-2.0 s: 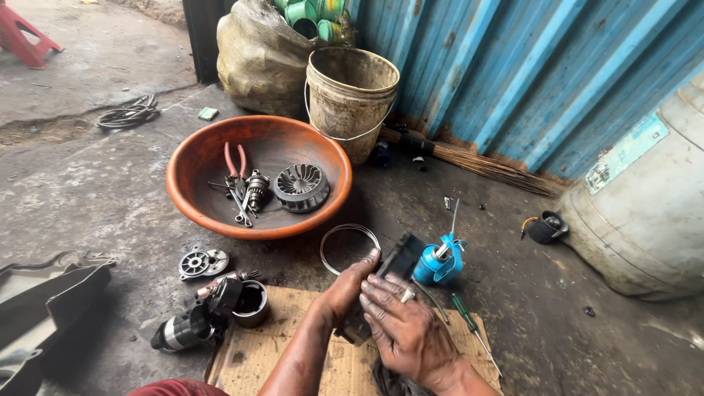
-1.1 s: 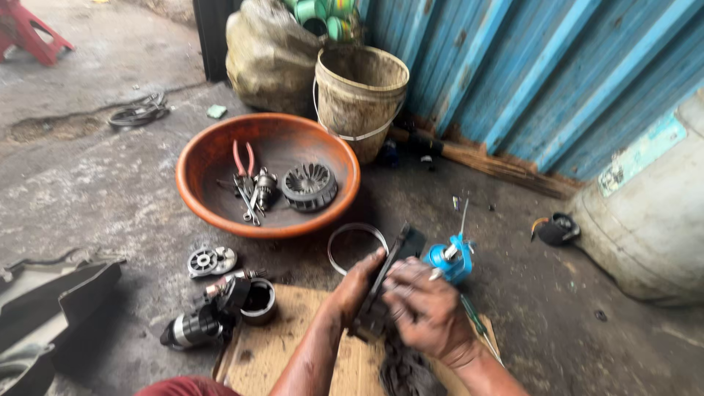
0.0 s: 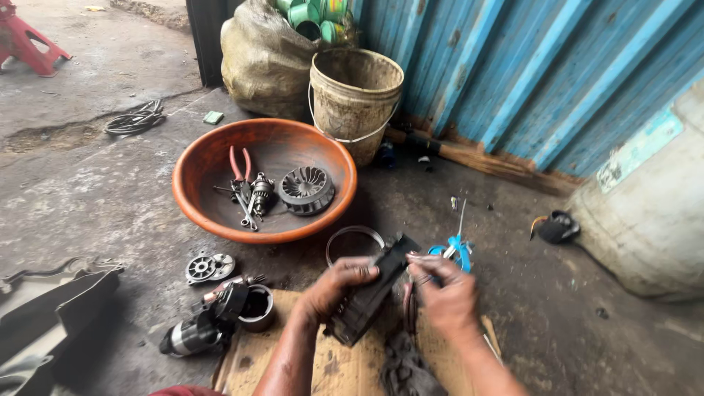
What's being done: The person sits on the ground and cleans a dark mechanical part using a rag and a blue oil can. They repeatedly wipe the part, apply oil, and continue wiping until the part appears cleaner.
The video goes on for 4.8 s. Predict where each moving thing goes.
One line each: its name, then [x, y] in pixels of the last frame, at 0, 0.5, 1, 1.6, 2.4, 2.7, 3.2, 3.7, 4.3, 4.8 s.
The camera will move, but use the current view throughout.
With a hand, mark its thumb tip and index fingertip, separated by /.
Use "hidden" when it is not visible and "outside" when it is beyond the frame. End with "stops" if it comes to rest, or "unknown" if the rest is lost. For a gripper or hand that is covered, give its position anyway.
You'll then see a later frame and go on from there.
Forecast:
black ring-shaped housing cover: [372, 293] [346, 284] [351, 279] [403, 239] [402, 270] [400, 260] [389, 251] [378, 257] [401, 275] [396, 276]
grey rag: [409, 367] [409, 367] [409, 367] [422, 279] [439, 247] [410, 300] [390, 310] [382, 299] [413, 267] [428, 243]
left hand: [372, 269]/[387, 267] [351, 245]/[352, 270] [346, 230]/[366, 256] [406, 237]/[432, 248] [413, 246]/[437, 264] [384, 224]/[413, 235] [370, 229]/[395, 239] [370, 228]/[395, 234] [397, 238]/[419, 248] [401, 245]/[425, 260]
right hand: [415, 266]/[413, 257] [385, 264]/[382, 251] [395, 312]/[402, 298] [434, 277]/[448, 262] [437, 176]/[440, 184] [420, 281]/[430, 269] [397, 307]/[402, 292] [397, 266]/[394, 262] [415, 208]/[418, 208] [418, 182]/[418, 180]

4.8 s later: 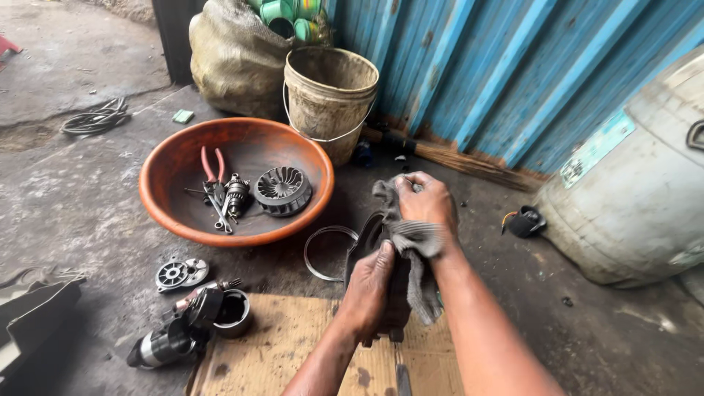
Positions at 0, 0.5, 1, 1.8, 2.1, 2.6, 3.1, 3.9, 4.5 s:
black ring-shaped housing cover: [383, 275] [382, 275] [378, 269] [383, 265] [378, 299] [386, 310] [374, 312] [366, 312] [360, 310]
grey rag: [414, 242] [413, 233] [442, 244] [431, 290] [405, 282] [456, 240] [413, 276] [414, 277] [408, 290]
left hand: [388, 244]/[411, 259] [393, 249]/[405, 270] [378, 241]/[394, 260] [382, 238]/[398, 261] [395, 255]/[408, 278] [413, 276]/[417, 299] [397, 277]/[400, 296] [393, 277]/[393, 303] [391, 270]/[398, 285]
right hand: [405, 182]/[404, 181] [412, 220]/[418, 203] [449, 243]/[450, 207] [432, 242]/[428, 244] [413, 245]/[398, 220] [472, 195]/[474, 186] [418, 274]/[399, 247] [428, 231]/[416, 223] [403, 254]/[398, 247]

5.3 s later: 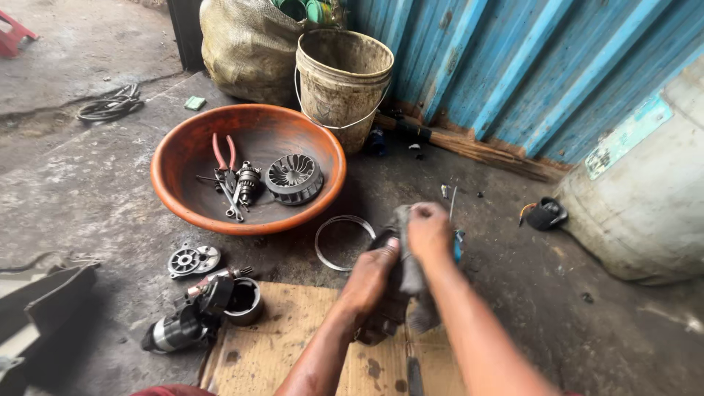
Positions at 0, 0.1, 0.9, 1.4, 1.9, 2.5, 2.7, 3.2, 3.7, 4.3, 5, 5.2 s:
black ring-shaped housing cover: [387, 288] [371, 278] [363, 269] [355, 269] [350, 289] [368, 282] [366, 273] [351, 269] [348, 270] [357, 265] [366, 282] [370, 287]
grey rag: [412, 264] [388, 288] [383, 294] [367, 297] [350, 278] [376, 233] [442, 251] [382, 258] [425, 310] [369, 322] [390, 277] [383, 285]
left hand: [389, 240]/[403, 269] [370, 225]/[392, 246] [365, 225]/[380, 251] [345, 219]/[367, 236] [331, 220]/[355, 228] [336, 218]/[357, 229] [344, 215]/[365, 227] [327, 217]/[350, 225] [325, 211]/[351, 222] [335, 211]/[352, 226] [356, 220]/[376, 234] [364, 223]/[379, 239]
right hand: [411, 207]/[412, 208] [386, 263]/[402, 255] [376, 216]/[390, 217] [354, 217]/[359, 205] [363, 285]/[364, 248] [437, 214]/[441, 201] [470, 223]/[461, 213] [356, 291]/[356, 258] [428, 253]/[428, 233] [380, 279]/[384, 270] [380, 310]/[409, 246] [395, 300]/[376, 249]

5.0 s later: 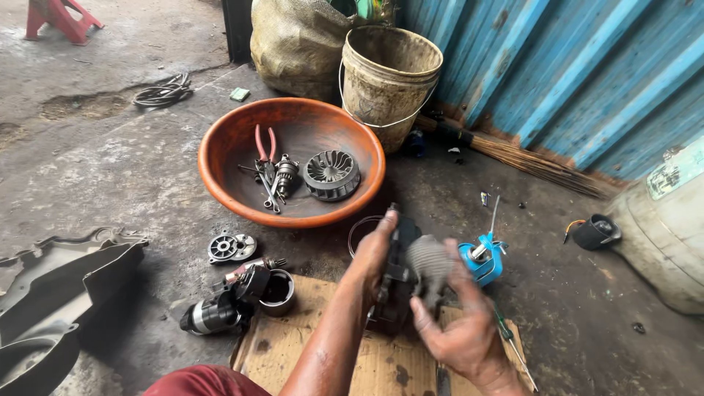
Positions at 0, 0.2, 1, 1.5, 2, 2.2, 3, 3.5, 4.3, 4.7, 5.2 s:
black ring-shaped housing cover: [396, 273] [399, 278] [378, 251] [358, 255] [373, 254] [371, 259] [393, 237] [430, 267] [457, 272] [439, 265] [416, 278]
grey rag: [428, 268] [417, 276] [408, 287] [417, 272] [400, 293] [399, 346] [525, 283] [494, 262] [473, 287] [471, 258] [436, 287]
left hand: [391, 210]/[409, 226] [398, 213]/[411, 230] [337, 201]/[364, 211] [317, 204]/[343, 205] [330, 198]/[352, 203] [328, 201]/[355, 205] [335, 180]/[377, 200] [388, 212]/[424, 229] [469, 239]/[475, 243] [426, 250]/[425, 273] [430, 264]/[420, 265]
right hand: [415, 301]/[451, 239] [428, 293]/[412, 240] [424, 328]/[401, 299] [378, 314]/[383, 279] [387, 313]/[391, 277] [430, 328]/[422, 308] [563, 273]/[557, 248] [508, 242]/[507, 215] [482, 223]/[484, 216] [490, 220]/[481, 223] [452, 256]/[455, 247]

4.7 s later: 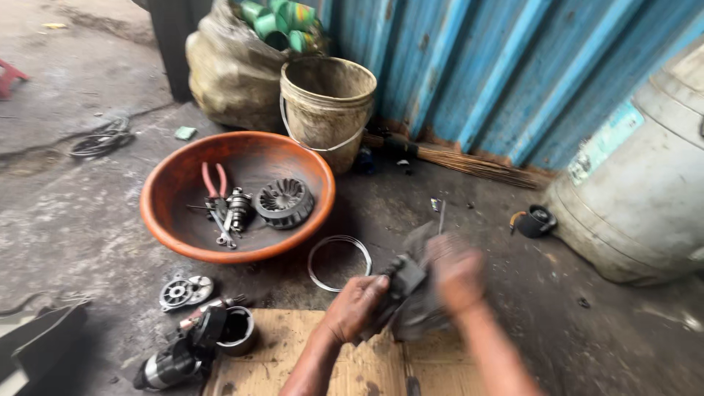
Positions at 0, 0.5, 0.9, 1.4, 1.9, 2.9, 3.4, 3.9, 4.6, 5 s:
black ring-shaped housing cover: [394, 295] [373, 312] [366, 320] [370, 314] [373, 313] [364, 324] [367, 320] [372, 315] [370, 308] [377, 306]
grey rag: [422, 284] [399, 317] [388, 309] [387, 323] [385, 318] [403, 302] [391, 303] [390, 318] [391, 347] [398, 329]
left hand: [379, 282]/[383, 305] [384, 296]/[377, 298] [378, 303]/[375, 303] [374, 295]/[374, 292] [372, 281]/[375, 299] [372, 285]/[372, 302] [373, 285]/[371, 301] [373, 283]/[370, 295] [361, 271]/[366, 287] [376, 276]/[374, 288]
right hand: [433, 245]/[427, 248] [409, 283]/[412, 274] [395, 285]/[393, 274] [405, 291]/[398, 285] [401, 299]/[401, 295] [389, 309]/[391, 299] [395, 312]/[389, 300] [417, 275]/[411, 269] [416, 317]/[417, 311] [399, 297]/[413, 255]

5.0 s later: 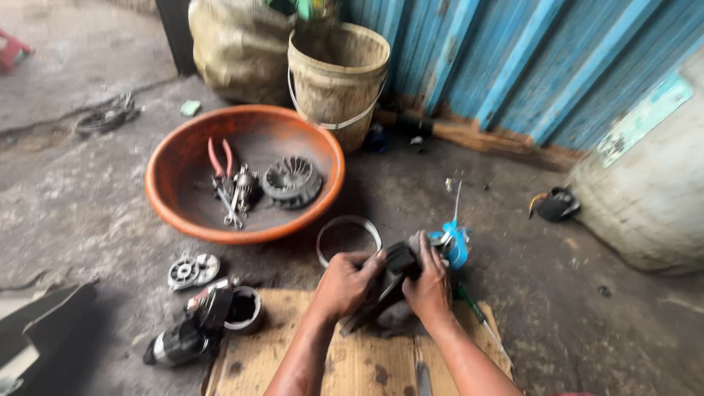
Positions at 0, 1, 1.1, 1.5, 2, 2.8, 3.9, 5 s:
grey rag: [403, 308] [392, 302] [388, 324] [395, 305] [393, 311] [398, 315] [402, 270] [400, 282]
right hand: [404, 275]/[421, 231] [401, 280]/[420, 259] [400, 285]/[409, 270] [403, 272]/[419, 247] [400, 281]/[411, 263] [404, 279]/[412, 262] [404, 254]/[399, 257] [413, 260]/[409, 253]

